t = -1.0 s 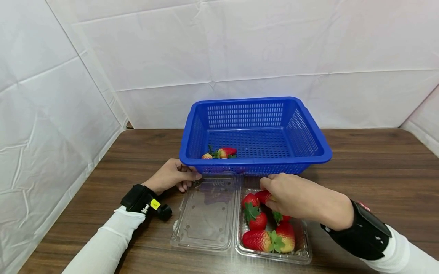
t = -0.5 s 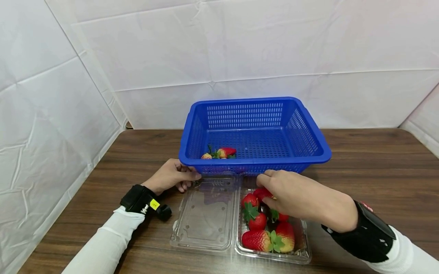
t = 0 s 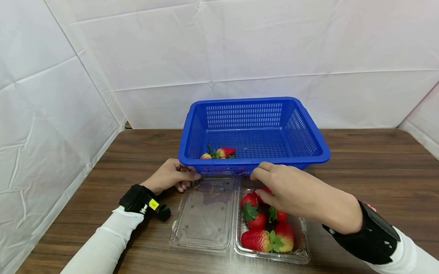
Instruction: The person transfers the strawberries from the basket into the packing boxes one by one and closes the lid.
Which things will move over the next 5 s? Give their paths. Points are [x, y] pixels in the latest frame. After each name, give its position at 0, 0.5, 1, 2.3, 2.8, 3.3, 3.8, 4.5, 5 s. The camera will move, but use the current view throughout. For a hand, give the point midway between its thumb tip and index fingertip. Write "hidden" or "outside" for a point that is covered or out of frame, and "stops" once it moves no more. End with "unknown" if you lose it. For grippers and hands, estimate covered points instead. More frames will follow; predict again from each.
right hand: [255, 187] [254, 182] [258, 173] [265, 151] [254, 152] [244, 153] [239, 157] stops

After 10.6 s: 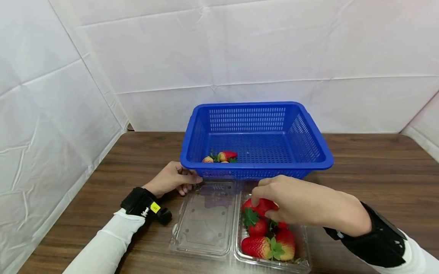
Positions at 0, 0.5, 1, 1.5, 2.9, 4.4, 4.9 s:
right hand: [261, 212] [261, 215] [262, 214] [261, 214] [253, 204] [267, 158] [269, 155]

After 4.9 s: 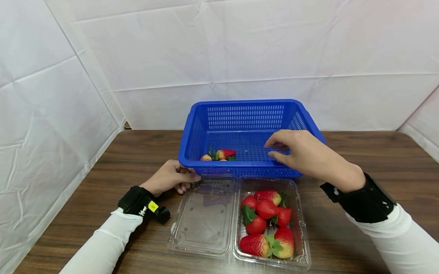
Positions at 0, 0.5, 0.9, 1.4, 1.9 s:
right hand: [268, 153] [262, 154] [255, 154] [244, 153] [237, 153]

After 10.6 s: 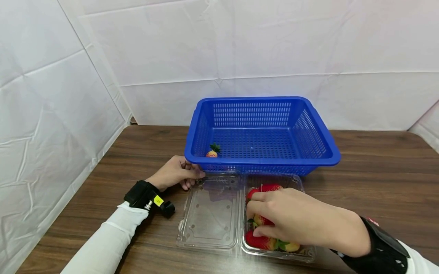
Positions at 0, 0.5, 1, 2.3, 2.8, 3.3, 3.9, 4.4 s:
right hand: [252, 226] [255, 228] [254, 229] [254, 228] [252, 220] [254, 199] [259, 172] [262, 158]

